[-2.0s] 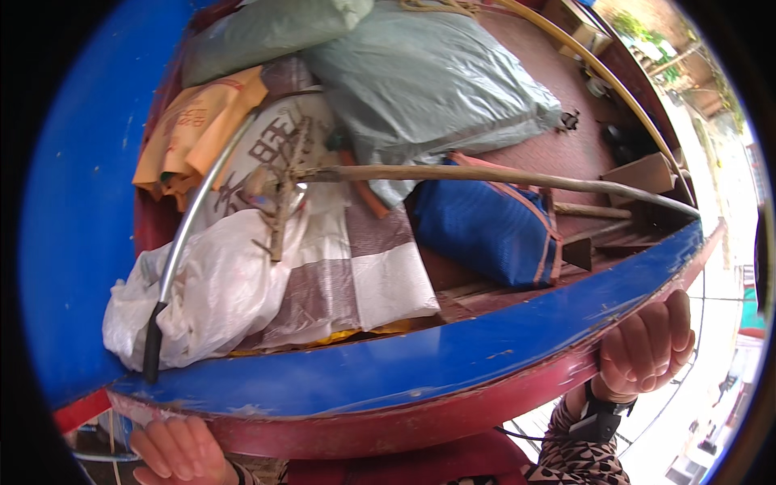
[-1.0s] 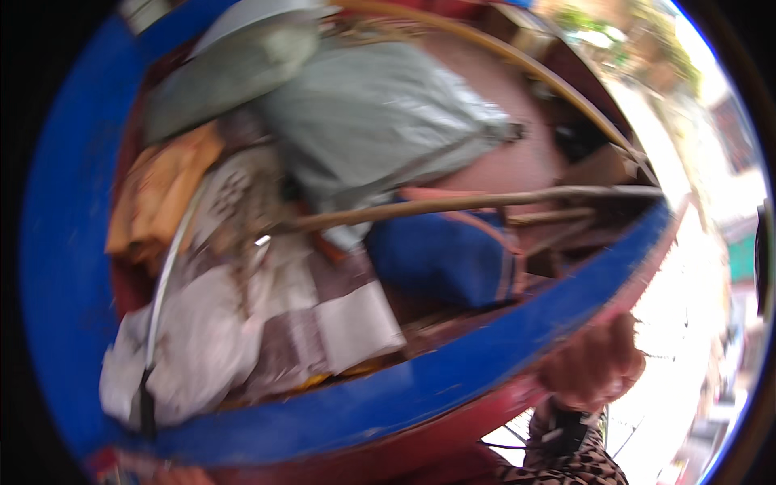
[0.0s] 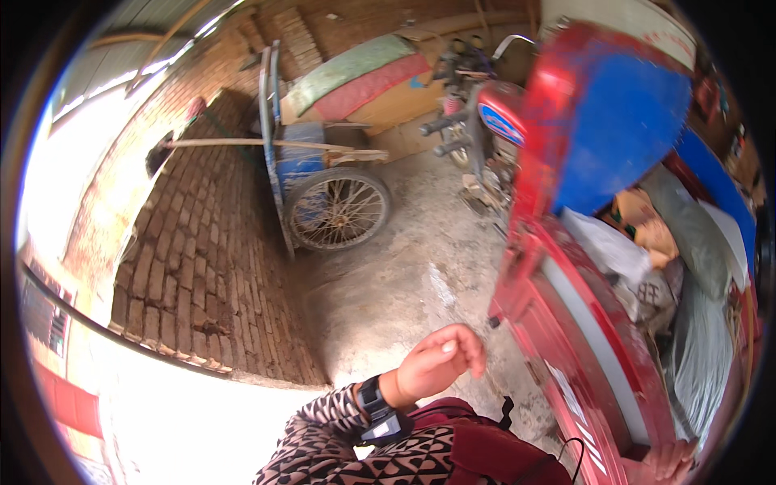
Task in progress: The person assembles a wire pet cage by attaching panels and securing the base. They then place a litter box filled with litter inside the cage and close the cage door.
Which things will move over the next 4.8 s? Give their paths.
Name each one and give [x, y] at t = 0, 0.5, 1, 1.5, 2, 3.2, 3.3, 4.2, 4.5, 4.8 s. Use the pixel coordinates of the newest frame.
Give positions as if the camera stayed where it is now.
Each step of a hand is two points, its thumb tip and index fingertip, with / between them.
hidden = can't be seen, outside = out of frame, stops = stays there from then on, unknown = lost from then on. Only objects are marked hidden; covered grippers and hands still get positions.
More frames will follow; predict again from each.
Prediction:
left hand: [449, 344]/[473, 354] [274, 278]/[286, 279] [315, 152]/[335, 146] [316, 128]/[328, 123] [291, 122]/[298, 117] [328, 131]/[328, 132] [334, 149]/[334, 150] [291, 164]/[299, 162] [289, 159]/[297, 156] [292, 152]/[299, 149]
right hand: [689, 459]/[673, 473] [434, 233]/[428, 235] [311, 142]/[302, 150] [365, 104]/[361, 106] [370, 97]/[365, 98] [385, 105]/[379, 105] [385, 105]/[379, 105] [356, 111]/[352, 112] [357, 109]/[355, 109] [381, 96]/[378, 96]

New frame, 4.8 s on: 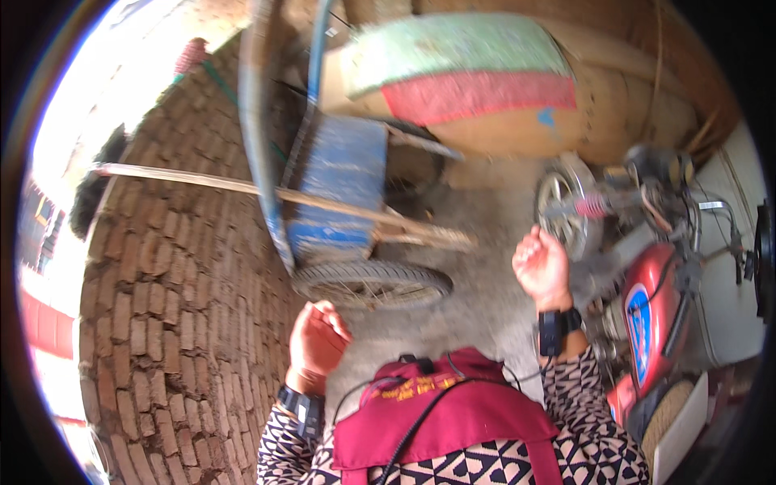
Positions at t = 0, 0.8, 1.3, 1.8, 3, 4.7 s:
left hand: [308, 304]/[326, 309] [297, 226]/[313, 221] [303, 203]/[316, 197] [332, 175]/[345, 168] [359, 103]/[362, 102] [325, 23]/[326, 24]
right hand: [543, 231]/[539, 232] [545, 177]/[543, 180] [551, 114]/[550, 116] [526, 99]/[526, 100] [441, 30]/[442, 32] [404, 46]/[396, 39]

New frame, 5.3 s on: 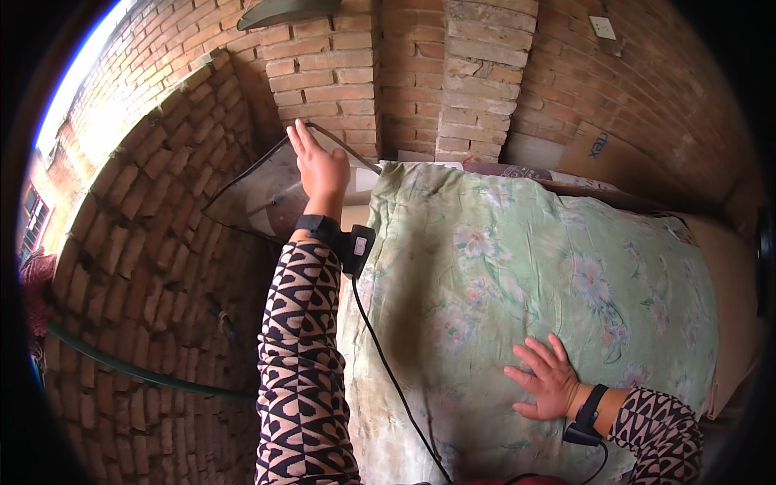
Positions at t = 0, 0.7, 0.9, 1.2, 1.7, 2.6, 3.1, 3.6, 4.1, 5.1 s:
clear plastic windshield panel with black trim and chrome frame: [284, 189] [319, 185] [320, 186] [298, 223] [298, 255] [331, 299] [312, 240] [318, 143] [530, 302] outside
left hand: [333, 148]/[296, 121] [333, 150]/[330, 148] [361, 136]/[355, 136] [418, 270]/[412, 278] [429, 343]/[425, 339] [237, 412]/[259, 410] [234, 344]/[218, 336] [77, 108]/[98, 104] unknown
right hand: [518, 406]/[509, 372] [518, 405]/[509, 371] [515, 400]/[509, 368] [507, 389]/[503, 357] [408, 290]/[412, 307] [537, 354]/[541, 366] [600, 263]/[599, 292] [695, 242]/[689, 269] [704, 382]/[691, 406] outside

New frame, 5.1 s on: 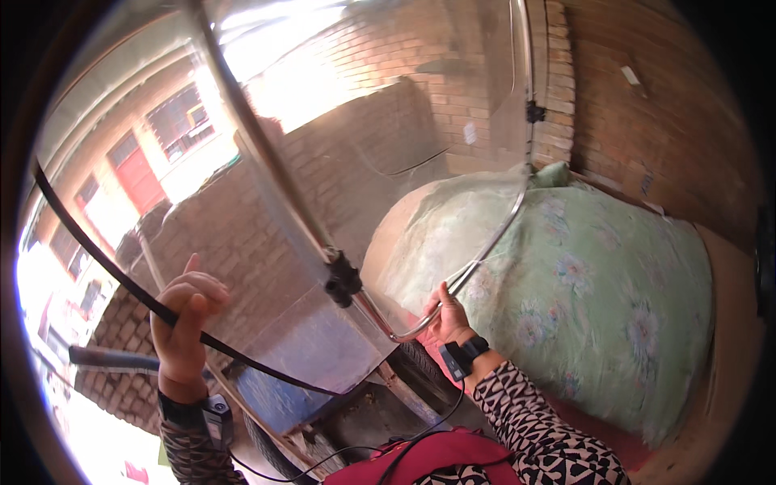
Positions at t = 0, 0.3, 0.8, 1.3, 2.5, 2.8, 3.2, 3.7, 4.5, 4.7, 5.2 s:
clear plastic windshield panel with black trim and chrome frame: [352, 182] [276, 244] [218, 393] [202, 442] [170, 466] [158, 452] [177, 449] [178, 451] outside outside [136, 460]
left hand: [199, 296]/[210, 312] [191, 390]/[204, 391] [224, 479]/[230, 479] outside [199, 459]/[200, 449] [189, 441]/[192, 438] [194, 445]/[198, 443] [196, 450]/[201, 447] outside outside outside
right hand: [445, 281]/[436, 295] [454, 270]/[447, 274] [407, 305]/[397, 307] [262, 421]/[260, 420] [240, 460]/[244, 458] [232, 455]/[236, 453] [227, 455]/[231, 453] [228, 454]/[229, 451] [202, 462]/[204, 460] [184, 462]/[185, 459] [146, 435]/[146, 433]

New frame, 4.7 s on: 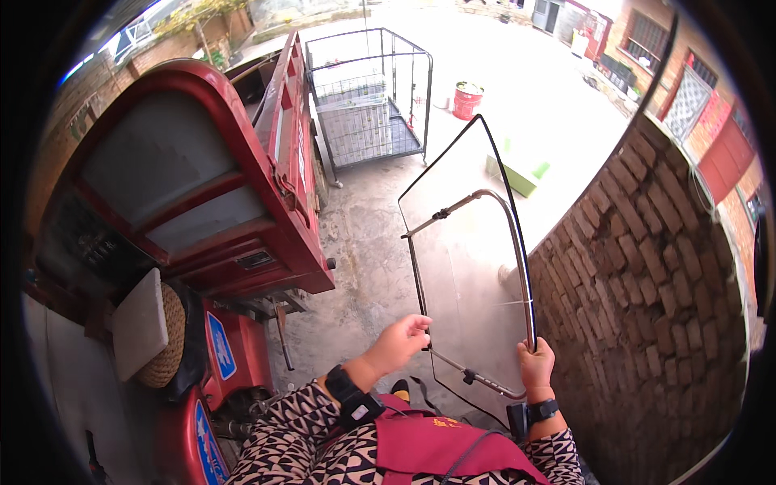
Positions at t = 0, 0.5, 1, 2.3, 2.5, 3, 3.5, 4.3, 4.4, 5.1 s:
clear plastic windshield panel with black trim and chrome frame: [470, 269] [506, 183] [510, 120] [516, 42] [518, 36] [484, 27] [459, 30] [460, 41] [458, 44] [433, 57]
left hand: [429, 340]/[431, 324] [467, 218]/[467, 209] [459, 119]/[461, 119] [479, 47]/[480, 49] [482, 47]/[483, 48] [470, 38]/[470, 40] [447, 20]/[447, 22] [433, 24]/[436, 25] [434, 25]/[437, 26] [434, 44]/[436, 45]
right hand: [521, 346]/[526, 350] [557, 237]/[560, 240] [548, 151]/[550, 153] [542, 49]/[543, 51] [542, 45]/[543, 47] [515, 31]/[516, 33] [493, 34]/[494, 35] [493, 61]/[491, 61] [489, 65]/[487, 66] [458, 72]/[461, 76]

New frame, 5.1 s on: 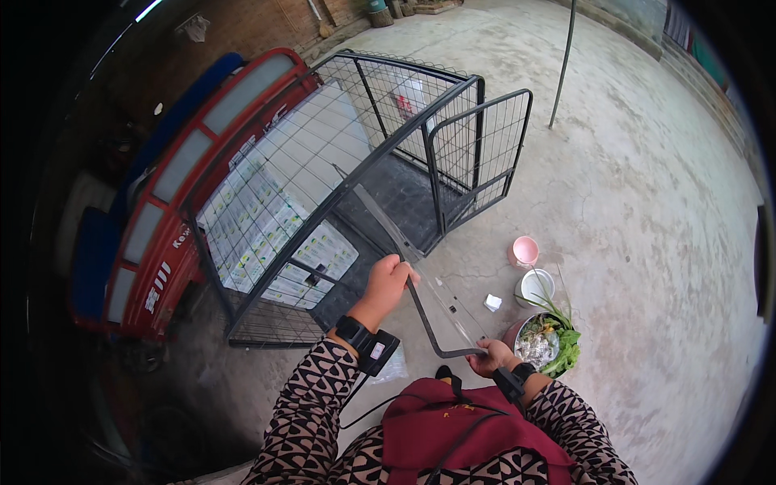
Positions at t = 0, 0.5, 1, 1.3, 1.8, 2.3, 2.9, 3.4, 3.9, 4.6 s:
clear plastic windshield panel with black trim and chrome frame: [418, 279] [416, 283] [403, 279] [397, 282] [403, 268] [401, 268] [433, 231] [378, 224] [345, 173] [365, 155]
left hand: [406, 265]/[410, 273] [375, 266]/[381, 276] [349, 263]/[356, 256] [331, 269]/[336, 257] [319, 251]/[325, 234] [354, 230]/[351, 213] [419, 179]/[417, 163] [358, 216]/[358, 206] [341, 182]/[340, 166] [360, 160]/[356, 142]
right hand: [480, 340]/[471, 352] [481, 339]/[477, 343] [486, 328]/[485, 331] [481, 340]/[473, 344] [511, 333]/[523, 312] [511, 342]/[508, 340] [466, 340]/[461, 343] [462, 280]/[453, 285] [422, 242]/[420, 243] [431, 214]/[420, 212]

